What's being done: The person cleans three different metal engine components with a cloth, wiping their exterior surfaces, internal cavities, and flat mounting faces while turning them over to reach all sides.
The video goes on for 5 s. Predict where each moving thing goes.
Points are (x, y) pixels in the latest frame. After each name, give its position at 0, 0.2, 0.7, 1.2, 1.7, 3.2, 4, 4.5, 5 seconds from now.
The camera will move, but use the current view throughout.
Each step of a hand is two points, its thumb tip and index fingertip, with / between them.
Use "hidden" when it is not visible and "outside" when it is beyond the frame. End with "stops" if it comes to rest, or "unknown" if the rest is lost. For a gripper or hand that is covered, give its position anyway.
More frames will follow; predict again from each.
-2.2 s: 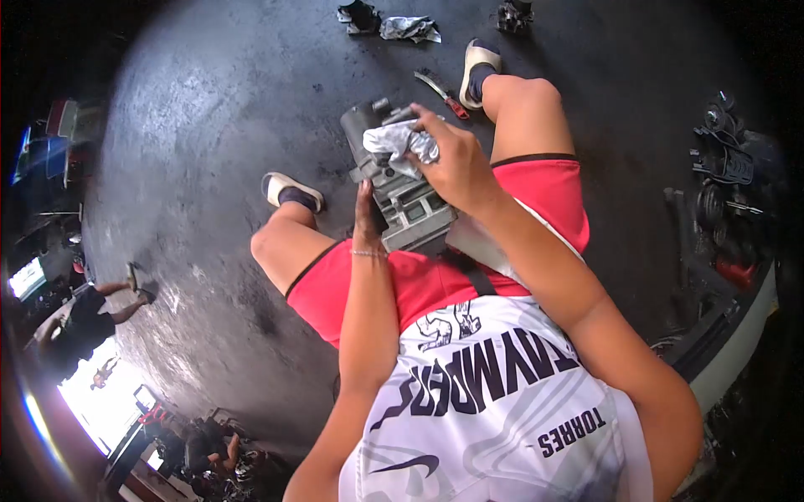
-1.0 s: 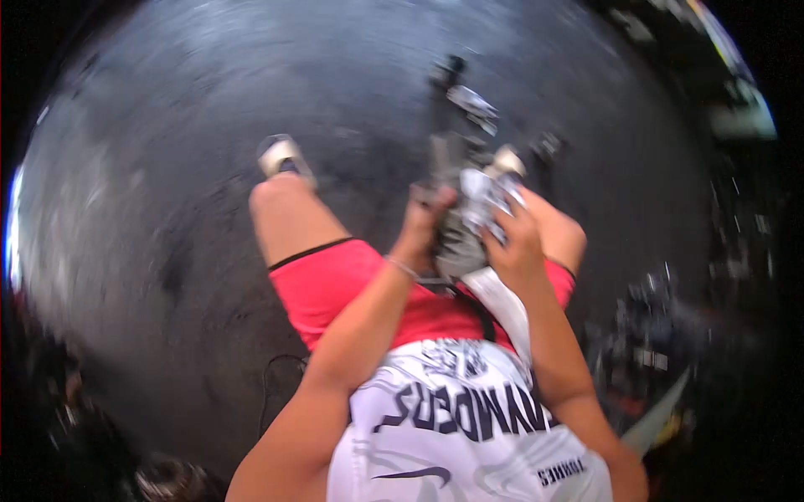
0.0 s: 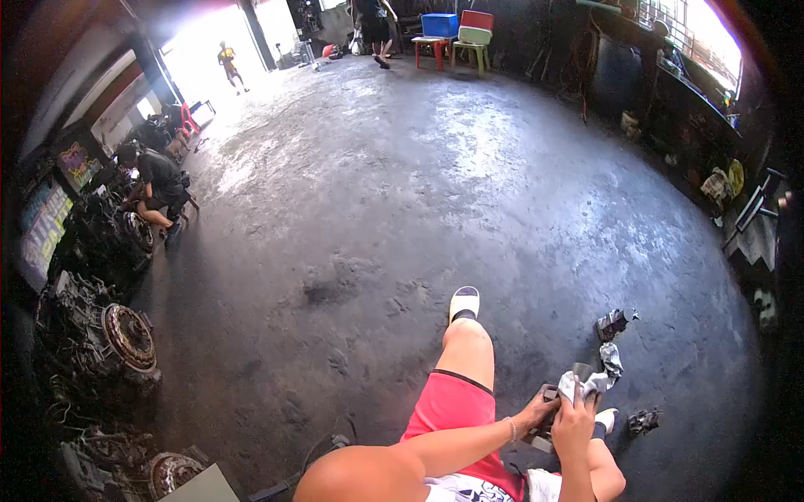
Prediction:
grey metal valve housing with ports: (562, 409) (567, 416) (568, 411) (568, 404) (571, 387) (540, 407) (541, 427) (554, 420) (551, 419)
white wiping cloth: (578, 385) (593, 389) (585, 384) (583, 381) (550, 415) (548, 415) (567, 423) (638, 407) (590, 415)
left hand: (565, 396)/(561, 392) (572, 399)/(564, 398) (565, 391)/(569, 398) (562, 384)/(576, 398) (559, 383)/(572, 393) (549, 387)/(549, 394) (552, 405)/(555, 415) (557, 397)/(569, 404) (553, 399)/(566, 403)
right hand: (567, 407)/(569, 389) (589, 383)/(593, 371) (582, 393)/(590, 372) (592, 389)/(588, 374) (547, 443)/(548, 428) (533, 436)/(537, 426) (577, 421)/(584, 410) (633, 404)/(642, 395) (595, 413)/(603, 410)

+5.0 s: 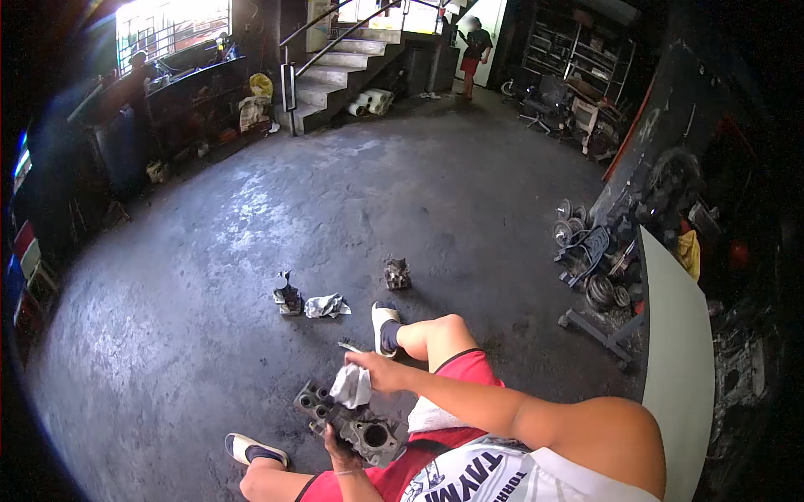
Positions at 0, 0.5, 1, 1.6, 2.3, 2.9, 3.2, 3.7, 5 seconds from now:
grey metal valve housing with ports: (348, 424) (375, 446) (374, 433) (350, 414) (345, 411) (343, 411) (359, 437) (340, 415) (351, 423)
white wiping cloth: (350, 385) (330, 407) (312, 418) (304, 380) (309, 364) (335, 376) (313, 413) (330, 356) (338, 405)
left hand: (324, 426)/(336, 403) (326, 424)/(335, 404) (310, 412)/(310, 398) (318, 414)/(325, 396) (335, 407)/(318, 395) (317, 410)/(322, 395) stops
right hand: (350, 379)/(348, 369) (323, 429)/(302, 394) (321, 422)/(323, 395) (319, 385)/(313, 373) (289, 337)/(294, 333) (324, 370)/(321, 358) (331, 423)/(326, 410) (341, 349)/(333, 336) (325, 389)/(332, 382)

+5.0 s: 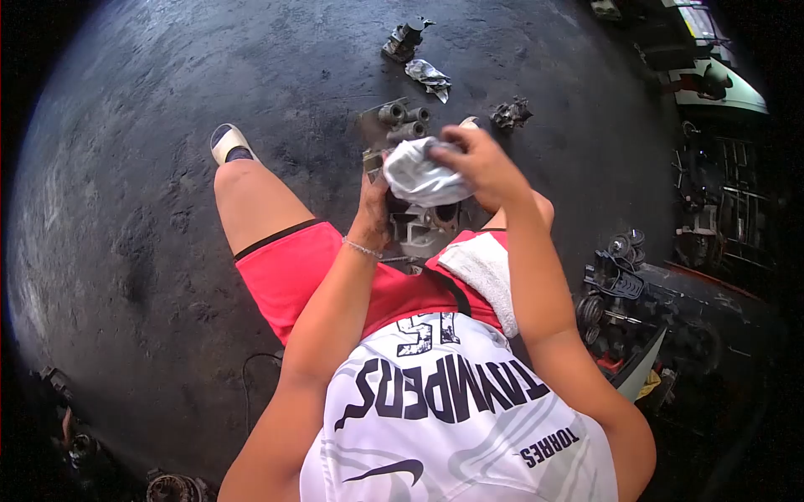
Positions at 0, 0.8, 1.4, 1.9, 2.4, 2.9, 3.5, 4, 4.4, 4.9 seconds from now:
grey metal valve housing with ports: (407, 201) (386, 142) (379, 214) (387, 205) (380, 207) (378, 175) (375, 178) (378, 180) (385, 169) (389, 189)
white wiping cloth: (425, 173) (406, 192) (410, 175) (433, 178) (415, 168) (440, 186) (422, 214) (502, 154) (411, 231) (495, 197)
left hand: (383, 157)/(405, 148) (356, 151)/(414, 150) (346, 175)/(392, 154) (379, 194)/(434, 199) (375, 180)/(436, 182) (381, 177)/(445, 178) (327, 152)/(387, 133) (329, 149)/(389, 133) (345, 154)/(413, 151) (360, 154)/(419, 152)
right hand: (435, 146)/(439, 146) (422, 221)/(416, 186) (439, 221)/(420, 187) (444, 197)/(439, 192) (437, 207)/(427, 185) (444, 228)/(441, 212) (430, 256)/(438, 235) (530, 156)/(514, 151) (424, 271)/(432, 233) (511, 206)/(516, 193)

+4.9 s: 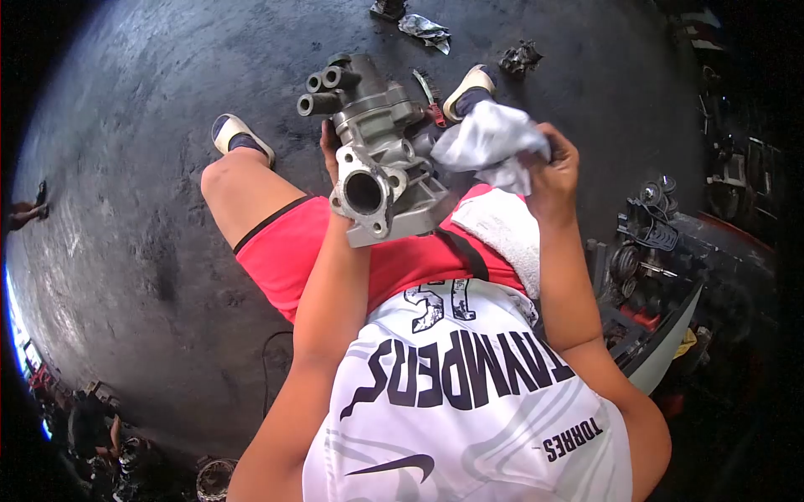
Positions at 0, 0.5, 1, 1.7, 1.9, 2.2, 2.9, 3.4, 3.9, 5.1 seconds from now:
grey metal valve housing with ports: (377, 151) (376, 148) (369, 145) (375, 129) (370, 138) (370, 160) (365, 150) (370, 175) (379, 137) (369, 124)
white wiping cloth: (492, 144) (418, 195) (418, 193) (409, 192) (402, 199) (434, 190) (416, 194) (524, 152) (393, 205) (397, 177)
left hand: (337, 121)/(405, 107) (329, 130)/(406, 109) (322, 134)/(399, 107) (406, 150)/(427, 118) (439, 180)/(436, 142) (384, 153)/(397, 135) (353, 148)/(377, 137) (364, 155)/(394, 144) (372, 201)/(415, 183) (348, 142)/(401, 133)
right hand: (512, 153)/(517, 137) (433, 252)/(439, 208) (442, 231)/(445, 205) (447, 229)/(447, 186) (434, 240)/(425, 199) (449, 222)/(437, 195) (439, 224)/(424, 194) (563, 147)/(546, 131) (452, 254)/(442, 212) (417, 248)/(409, 191)

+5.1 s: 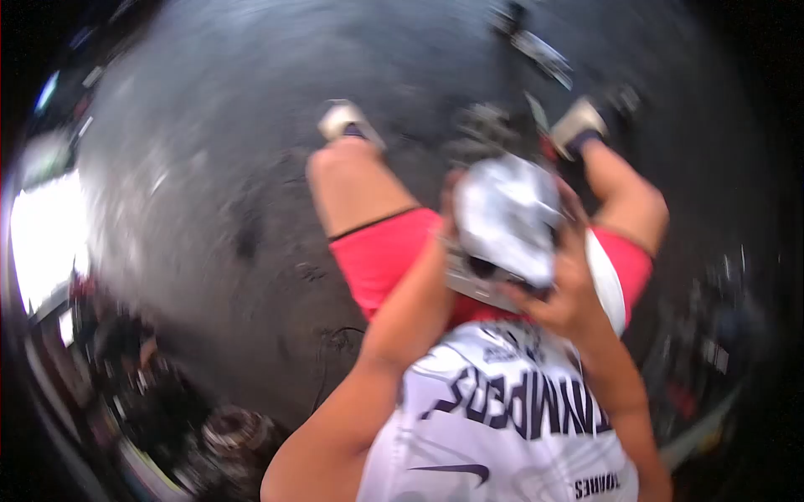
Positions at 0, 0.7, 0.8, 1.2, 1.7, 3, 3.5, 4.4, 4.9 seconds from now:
grey metal valve housing with ports: (487, 157) (507, 200) (506, 194) (495, 183) (509, 135) (549, 131) (502, 125) (434, 123) (481, 131)
white wiping cloth: (506, 220) (527, 179) (530, 179) (529, 182) (482, 193) (584, 153) (531, 141) (466, 111) (589, 88)
left hand: (464, 170)/(515, 172) (483, 148)/(517, 147) (486, 150)/(516, 149) (476, 150)/(509, 155) (492, 156)/(525, 162) (552, 172)/(520, 110) unknown
right hand: (508, 290)/(515, 236) (531, 225)/(535, 176) (532, 224)/(532, 183) (535, 213)/(540, 177) (515, 210)/(491, 177) (569, 162)/(555, 148) (499, 163)/(501, 142) (482, 142)/(485, 133) (604, 76)/(594, 65)

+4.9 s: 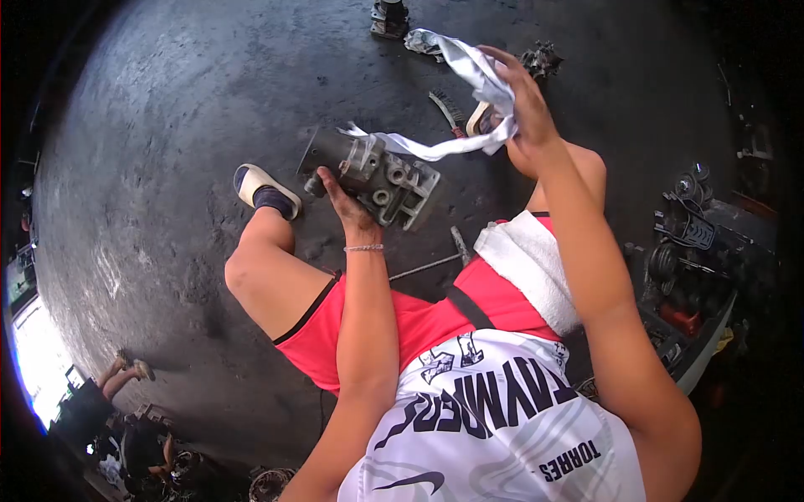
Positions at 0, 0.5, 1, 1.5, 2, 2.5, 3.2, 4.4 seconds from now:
grey metal valve housing with ports: (373, 176) (431, 188) (454, 96) (530, 44) (548, 92) (543, 86) (540, 87) (401, 42)
white wiping cloth: (477, 88) (436, 139) (491, 143) (564, 65) (577, 105) (558, 109) (553, 108) outside
left hand: (313, 171)/(348, 142) (436, 179)/(425, 169) (373, 136)/(366, 129) (367, 175)/(364, 162) (371, 167)/(366, 155) (368, 171)/(361, 162) (363, 174)/(357, 161) (345, 198)/(348, 161)
right hand: (490, 70)/(479, 57) (454, 189)/(432, 152) (470, 97)/(488, 81) (544, 44)/(570, 41) (558, 86)/(579, 81) (554, 82)/(572, 94) (553, 81)/(570, 95) (383, 14)/outside

